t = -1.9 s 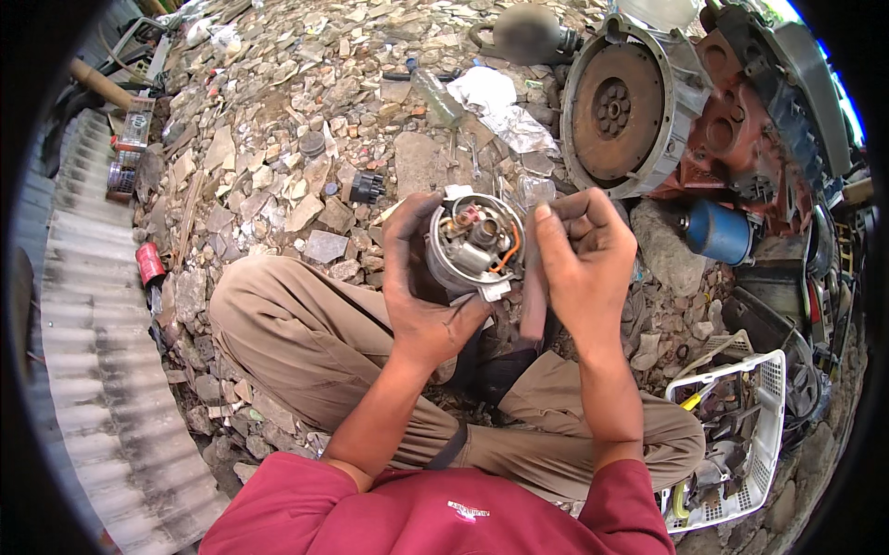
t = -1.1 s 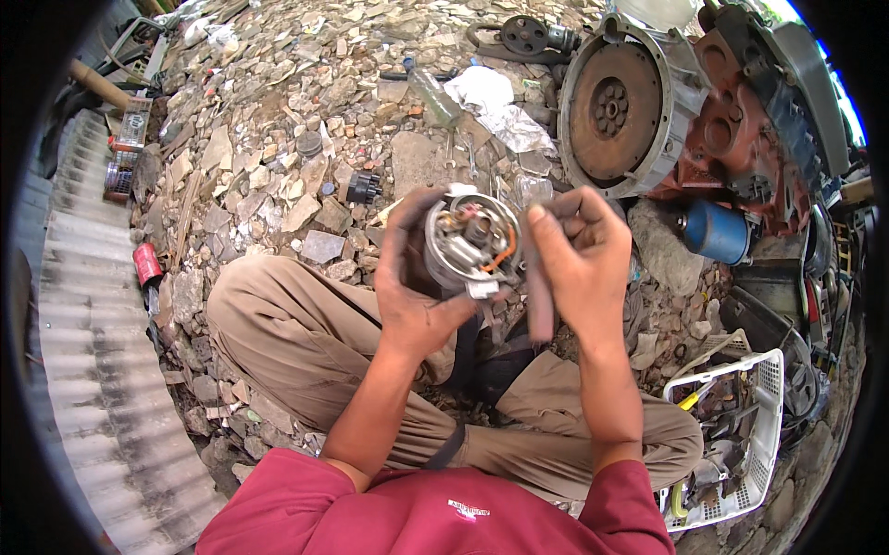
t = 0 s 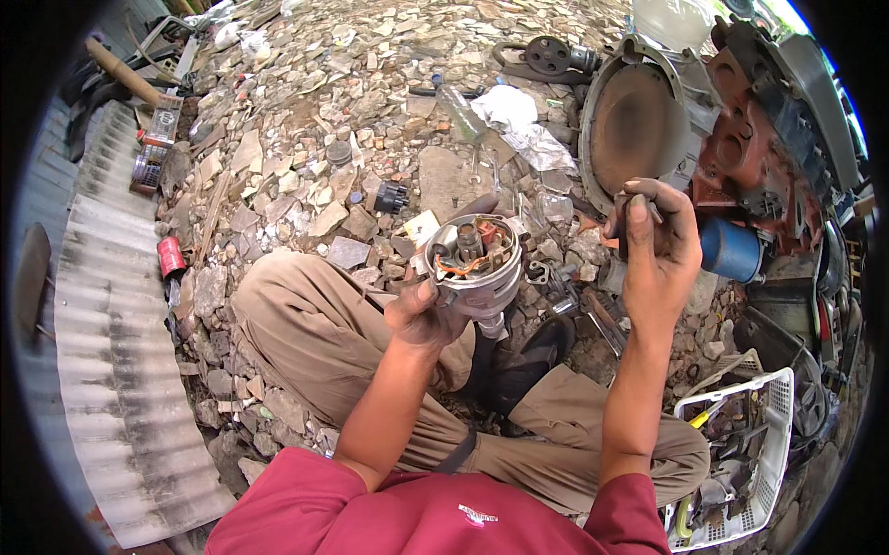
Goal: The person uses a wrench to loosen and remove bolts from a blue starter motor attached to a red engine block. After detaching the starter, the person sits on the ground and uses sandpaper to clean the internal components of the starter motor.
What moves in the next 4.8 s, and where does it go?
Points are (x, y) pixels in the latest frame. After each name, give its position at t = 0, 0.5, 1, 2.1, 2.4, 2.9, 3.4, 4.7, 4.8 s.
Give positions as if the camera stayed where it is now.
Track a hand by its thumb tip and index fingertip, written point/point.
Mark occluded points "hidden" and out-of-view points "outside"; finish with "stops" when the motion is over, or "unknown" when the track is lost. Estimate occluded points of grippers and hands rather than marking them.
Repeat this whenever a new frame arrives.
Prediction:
rolled reddish-brown sandpaper: (622, 226) (564, 280) (571, 287) (552, 281) hidden hidden hidden (528, 307) (529, 299)
left hand: (430, 289)/(480, 207) (422, 269)/(492, 210) (404, 257)/(498, 213) (424, 232)/(490, 233) (432, 234)/(495, 244) (451, 232)/(501, 249) (476, 238)/(496, 249) (437, 261)/(455, 219) (446, 270)/(455, 223)
right hand: (626, 205)/(631, 187) (546, 281)/(547, 251) (552, 300)/(551, 238) (522, 311)/(509, 281) (522, 311)/(508, 287) (519, 306)/(509, 281) (516, 304)/(508, 283) (517, 249)/(526, 264) (521, 242)/(529, 256)

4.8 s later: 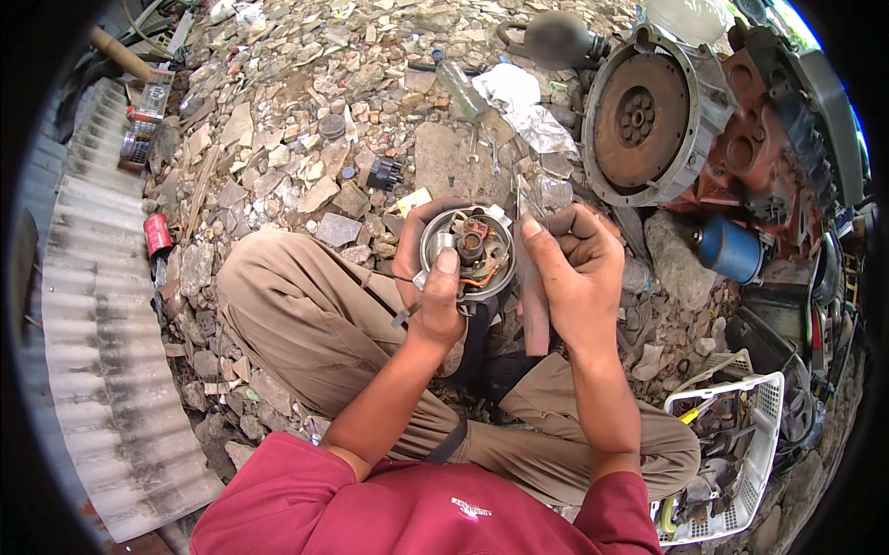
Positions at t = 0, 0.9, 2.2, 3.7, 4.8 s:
round metal distributor housing with orange wire: (468, 253) (458, 249) (477, 283) (507, 309) (485, 286)
rolled reddish-brown sandpaper: (533, 289) (604, 250) (588, 297) (577, 281) (547, 307)
left hand: (446, 254)/(457, 203) (403, 214)/(479, 202) (445, 283)/(496, 232) (483, 308)/(519, 260) (455, 275)/(492, 241)
right hand: (529, 228)/(536, 243) (629, 193)/(618, 193) (589, 242)/(597, 241) (577, 218)/(587, 228) (545, 248)/(561, 251)

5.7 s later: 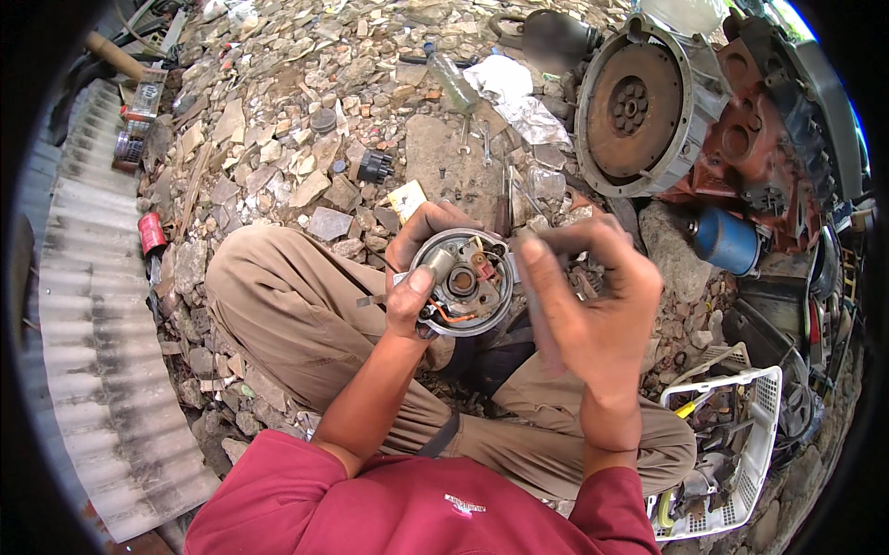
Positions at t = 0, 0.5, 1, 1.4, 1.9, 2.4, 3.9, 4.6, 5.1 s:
round metal distributor housing with orange wire: (463, 282) (434, 254) (429, 242) (432, 239) (449, 251) (422, 238) (433, 242) (421, 232) (435, 238)
rolled reddish-brown sandpaper: (539, 308) (572, 282) (590, 231) (510, 228) (507, 217) (501, 229) (475, 189) (473, 194) (479, 187)
left hand: (423, 278)/(465, 237) (369, 236)/(431, 186) (376, 226)/(428, 186) (384, 230)/(419, 186) (424, 253)/(437, 200) (384, 236)/(419, 193) (383, 228)/(416, 192) (372, 223)/(413, 189) (387, 222)/(422, 190)
right hand: (535, 247)/(550, 250) (578, 229)/(596, 232) (572, 228)/(579, 202) (508, 248)/(516, 240) (516, 246)/(522, 209) (504, 240)/(515, 225) (500, 263)/(494, 197) (508, 270)/(494, 198) (509, 266)/(501, 191)

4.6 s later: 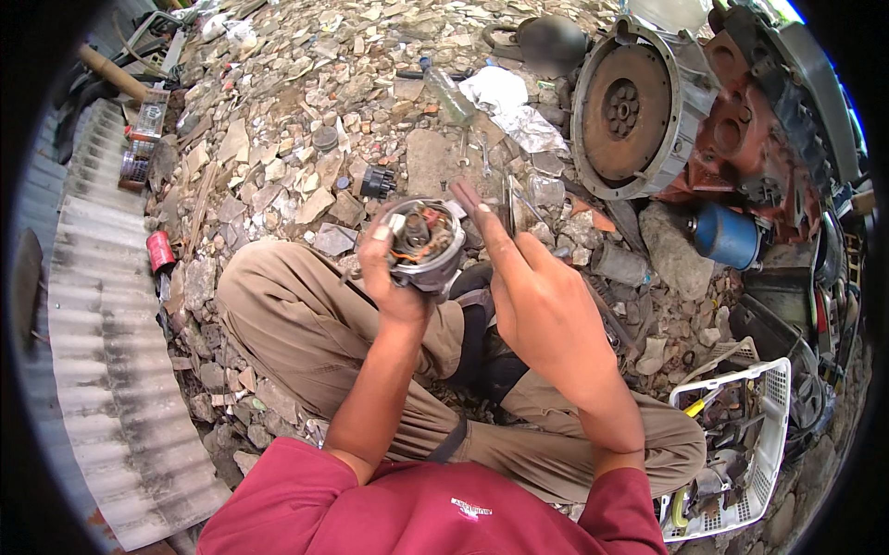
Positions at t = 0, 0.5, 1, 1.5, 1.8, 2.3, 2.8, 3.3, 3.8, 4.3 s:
round metal distributor housing with orange wire: (424, 243) (437, 247) (443, 254) (424, 249) (443, 257) (427, 251) (423, 242) (422, 242) (441, 252) (450, 259)
left hand: (376, 235)/(415, 201) (391, 234)/(423, 202) (402, 242)/(436, 210) (379, 237)/(416, 203) (399, 243)/(435, 213) (388, 239)/(429, 210) (387, 234)/(420, 205) (381, 231)/(417, 200) (397, 237)/(428, 205) (412, 248)/(433, 209)
right hand: (507, 276)/(491, 207) (509, 272)/(497, 200) (508, 267)/(491, 202) (499, 279)/(486, 206) (504, 274)/(497, 193) (509, 277)/(493, 201) (506, 294)/(494, 208) (516, 287)/(496, 213) (518, 278)/(501, 207) (516, 275)/(500, 200)

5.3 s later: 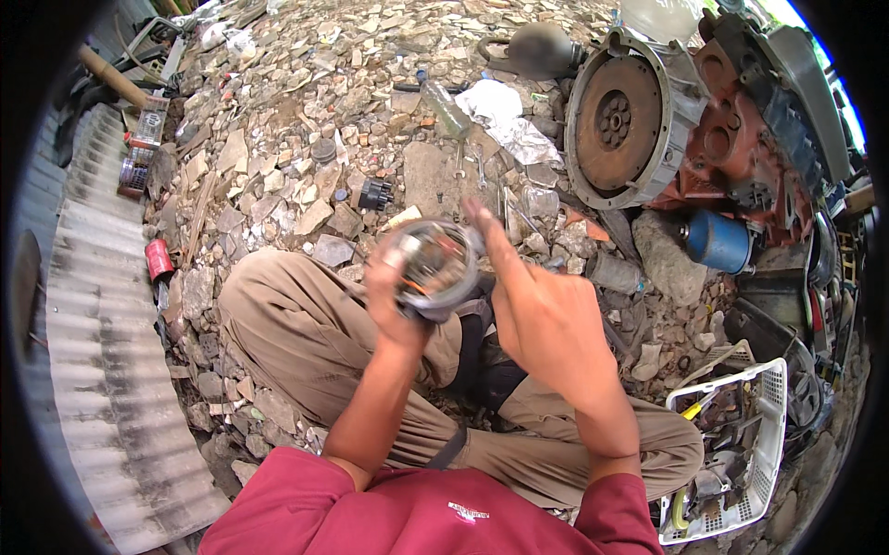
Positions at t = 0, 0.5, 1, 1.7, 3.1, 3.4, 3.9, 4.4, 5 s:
round metal distributor housing with orange wire: (432, 266) (424, 262) (430, 263) (409, 285) (426, 275) (408, 271) (412, 269) (480, 248) (490, 265)
rolled reddish-brown sandpaper: (474, 214) (475, 225) (480, 234) (543, 203) (483, 250) (457, 232) (575, 194) (531, 200) (548, 223)
left hand: (397, 257)/(431, 223) (395, 255)/(428, 221) (386, 256)/(419, 218) (356, 296)/(410, 225) (386, 283)/(430, 217) (365, 272)/(409, 212) (353, 253)/(424, 214) (509, 308)/(463, 199) (498, 233)/(503, 223)
right hand: (511, 292)/(492, 215) (510, 302)/(494, 222) (538, 314)/(506, 242) (523, 255)/(522, 231) (507, 275)/(496, 221) (491, 283)/(475, 230) (572, 225)/(572, 179) (513, 206)/(503, 210) (530, 226)/(524, 233)

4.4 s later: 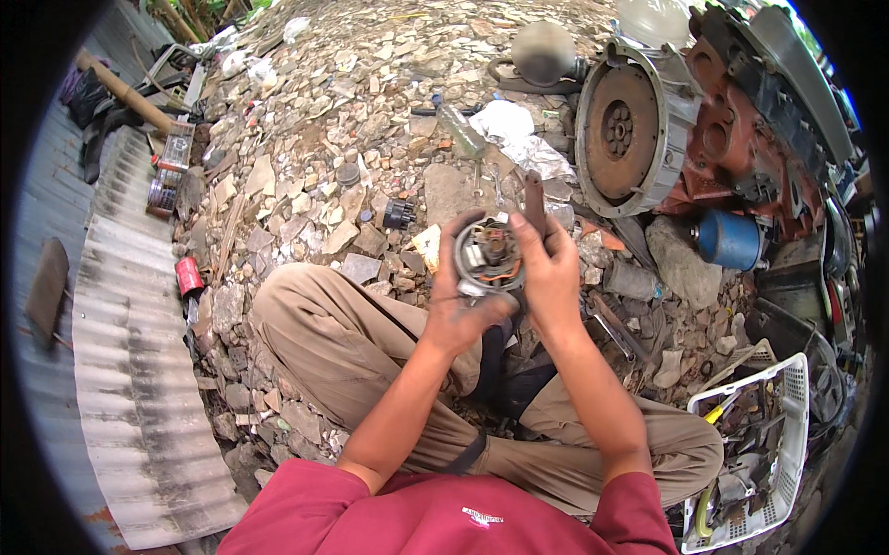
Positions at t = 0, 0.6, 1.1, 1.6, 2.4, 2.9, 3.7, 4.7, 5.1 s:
round metal distributor housing with orange wire: (490, 254) (502, 270) (473, 285) (472, 295) (487, 304) (473, 293) (479, 297) stops
rolled reddish-brown sandpaper: (536, 208) (553, 229) (515, 209) (469, 257) (488, 272) (537, 250) (511, 276) (515, 296) (515, 305)
left hand: (515, 305)/(474, 211) (506, 239)/(513, 232) (473, 266)/(479, 247) (473, 288)/(478, 264) (493, 299)/(496, 267) (481, 295)/(487, 263) (496, 304)/(494, 269) (489, 304)/(503, 278) (495, 307)/(504, 277)
right hand: (518, 214)/(512, 220) (535, 232)/(532, 239) (529, 232)/(530, 193) (513, 296)/(480, 249) (535, 304)/(498, 262) (561, 249)/(556, 229) (531, 314)/(515, 283) (535, 326)/(512, 295) (534, 330)/(515, 302)

